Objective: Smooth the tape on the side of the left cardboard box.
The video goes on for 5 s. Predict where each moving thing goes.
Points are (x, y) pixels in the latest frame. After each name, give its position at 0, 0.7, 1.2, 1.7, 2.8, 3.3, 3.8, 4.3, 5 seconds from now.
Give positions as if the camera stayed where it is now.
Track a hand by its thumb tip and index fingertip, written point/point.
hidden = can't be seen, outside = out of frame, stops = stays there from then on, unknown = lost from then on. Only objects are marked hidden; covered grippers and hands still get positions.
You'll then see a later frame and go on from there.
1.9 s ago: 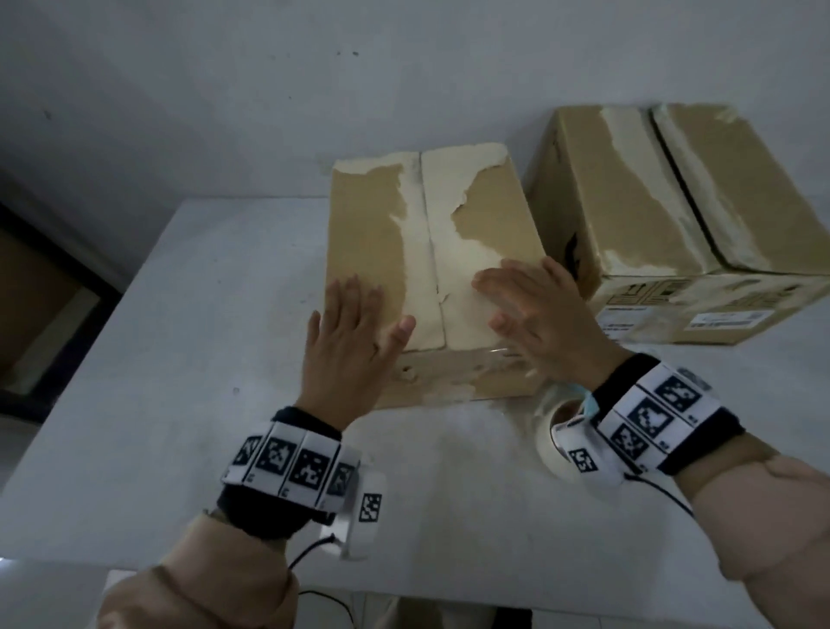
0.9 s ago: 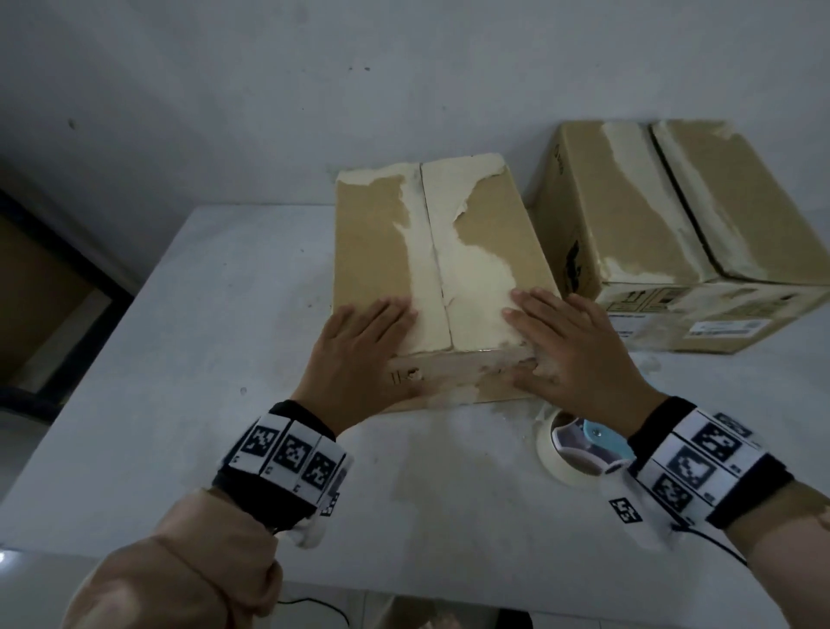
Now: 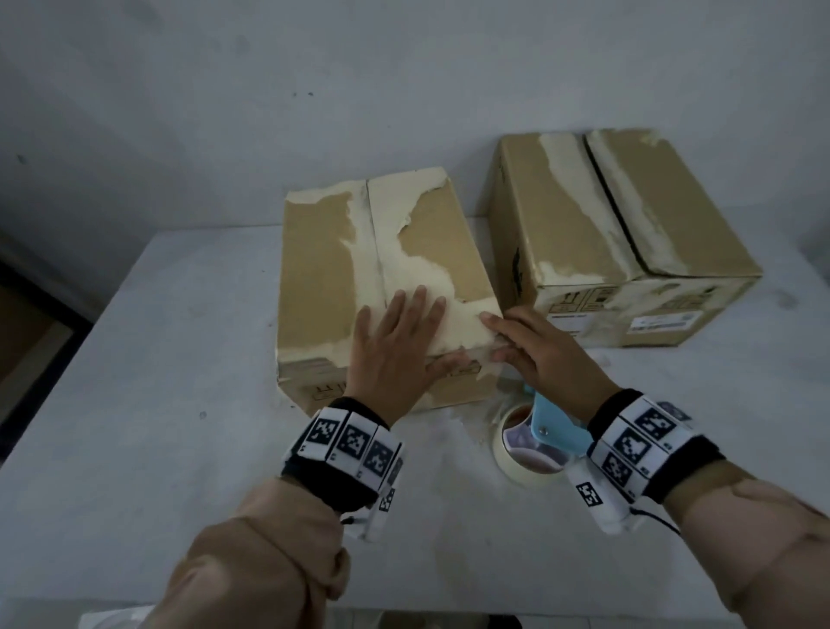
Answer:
left hand: (463, 341)/(432, 322) (464, 348)/(431, 320) (459, 352)/(432, 312) (464, 356)/(437, 295) (295, 353)/(305, 315) (311, 376)/(311, 327) (321, 407)/(306, 325) (291, 301)/(299, 323) (345, 312)/(337, 271)
right hand: (490, 347)/(482, 312) (505, 340)/(495, 318) (514, 298)/(492, 273) (465, 363)/(493, 317) (309, 370)/(318, 330) (325, 374)/(321, 333) (334, 390)/(323, 330) (331, 397)/(327, 337) (386, 328)/(403, 298)

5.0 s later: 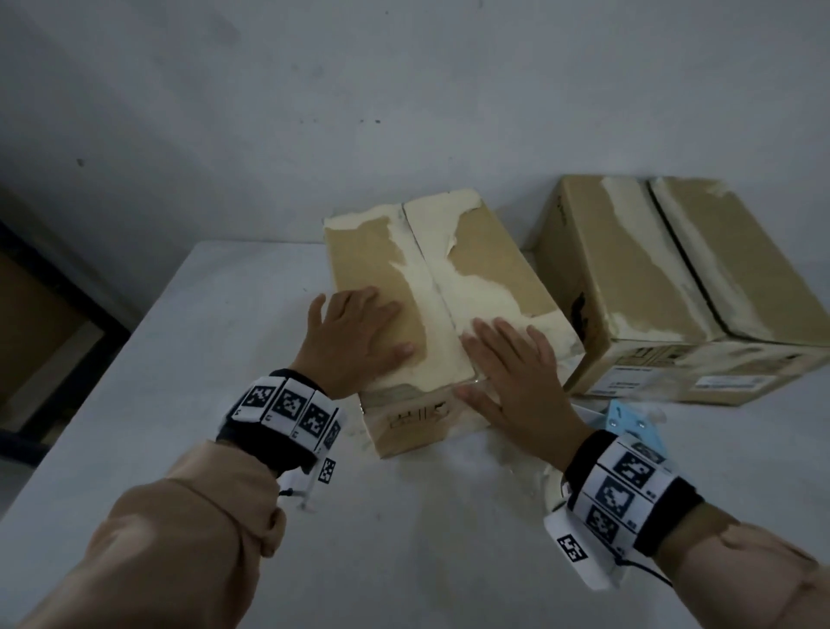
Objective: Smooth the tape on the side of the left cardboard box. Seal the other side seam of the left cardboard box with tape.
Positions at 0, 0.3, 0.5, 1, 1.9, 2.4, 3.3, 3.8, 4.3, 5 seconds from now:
cardboard box with torn, peeled top: (441, 311) (439, 313) (443, 315) (419, 295) (400, 329) (411, 334) (418, 355) (429, 361) stops
blue tape dispenser with tape roll: (622, 438) (622, 438) (622, 438) (622, 438) (622, 438) (622, 438) (622, 438) (631, 501) (716, 483) (602, 288)
left hand: (416, 354)/(397, 304) (389, 290)/(372, 262) (366, 252)/(346, 215) (337, 244)/(293, 234) (355, 394)/(311, 382) (301, 303)/(273, 268) (353, 374)/(315, 341) (357, 377)/(327, 347) (357, 377)/(327, 345) (444, 348)/(449, 364)
right hand: (457, 374)/(468, 339) (464, 373)/(462, 341) (457, 395)/(453, 345) (487, 325)/(475, 306) (480, 340)/(481, 290) (401, 399)/(423, 367) (542, 404)/(552, 358) (621, 563)/(637, 461) (746, 477)/(687, 416) (634, 340)/(587, 292)

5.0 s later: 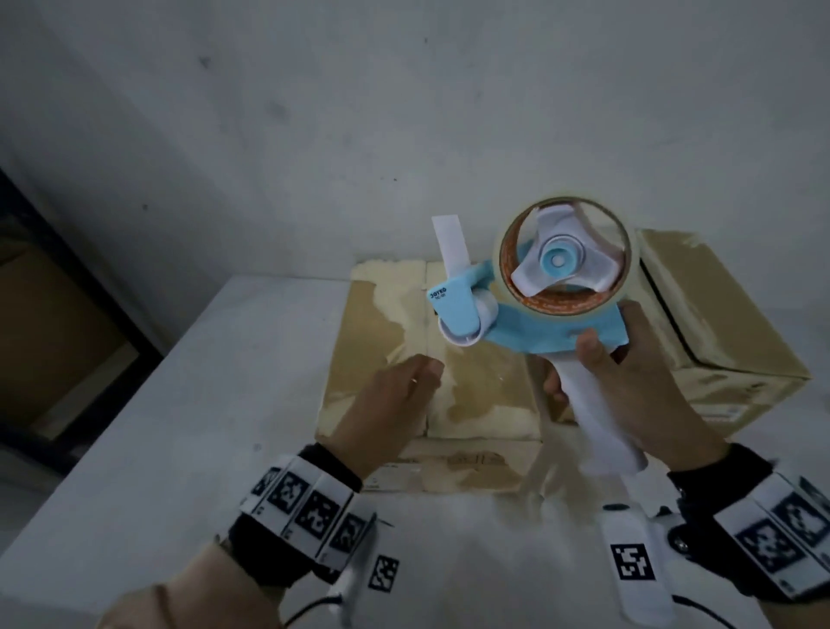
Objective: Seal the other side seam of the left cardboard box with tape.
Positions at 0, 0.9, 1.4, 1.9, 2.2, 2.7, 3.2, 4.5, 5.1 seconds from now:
blue tape dispenser with tape roll: (551, 296) (493, 295) (504, 296) (501, 298) (514, 285) (435, 328) (374, 364) (353, 384) (350, 393)
left hand: (441, 354)/(446, 372) (417, 346)/(417, 358) (426, 338)/(430, 346) (422, 340)/(424, 347) (361, 327)/(364, 331) (343, 359)/(349, 367) (303, 397)/(311, 402) (314, 423)/(309, 421) (314, 418)/(314, 435)
right hand: (578, 337)/(560, 313) (533, 332)/(525, 296) (538, 331)/(534, 307) (541, 338)/(536, 307) (565, 324)/(543, 294) (514, 369)/(510, 317) (459, 394)/(452, 323) (436, 406)/(432, 334) (440, 411)/(435, 336)

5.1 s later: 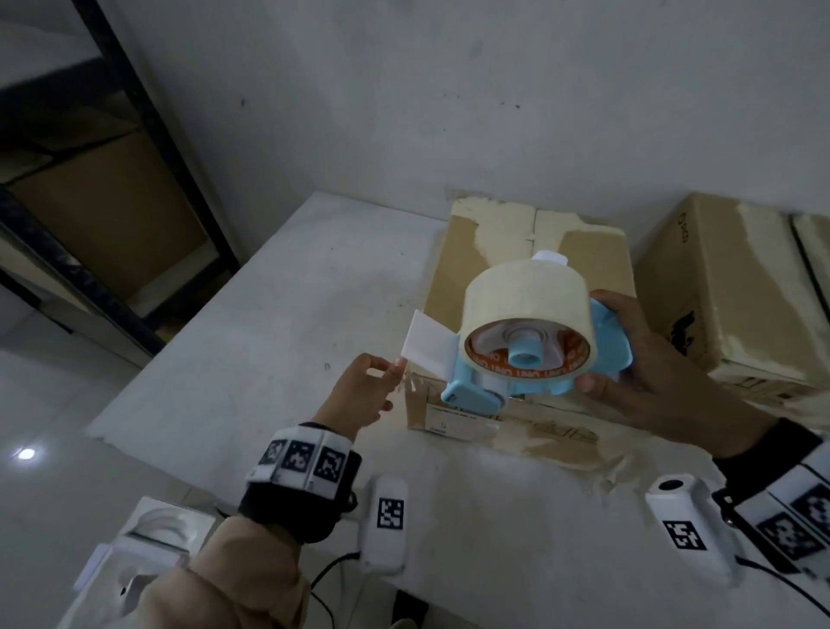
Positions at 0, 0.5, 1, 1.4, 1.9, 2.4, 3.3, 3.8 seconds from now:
cardboard box with torn, peeled top: (529, 331) (529, 331) (520, 309) (521, 308) (525, 302) (518, 304) (526, 302) (526, 302)
blue tape dispenser with tape roll: (523, 340) (504, 327) (537, 305) (641, 342) (609, 332) (608, 334) (769, 430) (727, 432)
left hand: (401, 353)/(395, 370) (416, 345)/(413, 342) (405, 309)/(413, 325) (403, 302)/(398, 296) (460, 311)/(418, 274) (484, 339)/(472, 288) (559, 368)/(509, 311) (566, 366)/(512, 309)
right hand: (586, 380)/(585, 294) (539, 384)/(558, 281) (574, 365)/(586, 272) (679, 398)/(696, 294) (622, 393)/(655, 305) (615, 395)/(654, 317) (770, 495)/(813, 403) (732, 498)/(780, 421)

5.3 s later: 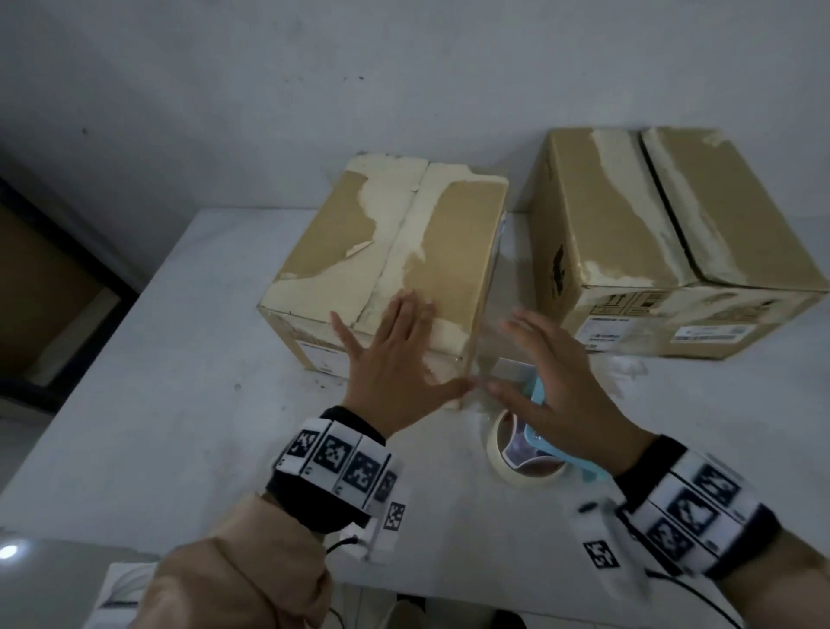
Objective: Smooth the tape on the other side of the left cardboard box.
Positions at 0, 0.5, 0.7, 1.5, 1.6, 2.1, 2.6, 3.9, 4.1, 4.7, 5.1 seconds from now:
left hand: (476, 373)/(430, 289) (323, 295)/(317, 259) (318, 303)/(314, 271) (387, 325)/(375, 308) (386, 334)/(376, 306) (387, 368)/(378, 313) (418, 340)/(399, 315) (455, 338)/(442, 309) (456, 336)/(442, 311) (457, 335)/(439, 321) (453, 339)/(430, 330)
right hand: (487, 386)/(495, 321) (384, 326)/(397, 299) (404, 328)/(399, 298) (379, 329)/(418, 316) (390, 333)/(425, 320) (416, 359)/(425, 310) (461, 348)/(466, 308) (513, 343)/(491, 329) (503, 328)/(488, 315) (515, 289)/(497, 259) (470, 318)/(525, 272)

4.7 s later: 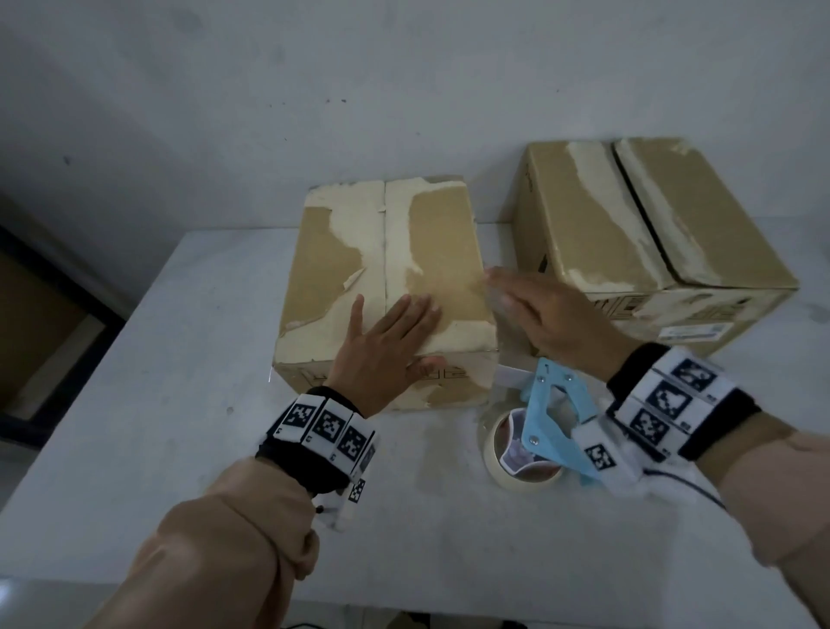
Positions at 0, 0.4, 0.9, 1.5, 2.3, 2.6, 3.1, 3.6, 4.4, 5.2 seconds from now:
cardboard box with torn, peeled top: (386, 293) (386, 293) (386, 293) (377, 280) stops
left hand: (447, 348)/(428, 335) (443, 352)/(420, 344) (395, 367)/(381, 309) (310, 334)/(322, 295) (308, 368)/(305, 307) (308, 365)/(305, 308) (322, 405)/(306, 313) (303, 298)/(308, 316) (334, 290)/(335, 267) (363, 218)/(352, 199)
right hand: (500, 301)/(481, 273) (458, 331)/(509, 284) (419, 339)/(427, 277) (392, 318)/(384, 306) (317, 363)/(322, 321) (332, 365)/(326, 327) (333, 375)/(326, 324) (333, 384)/(323, 324) (363, 303)/(383, 266) (350, 298)/(373, 302)

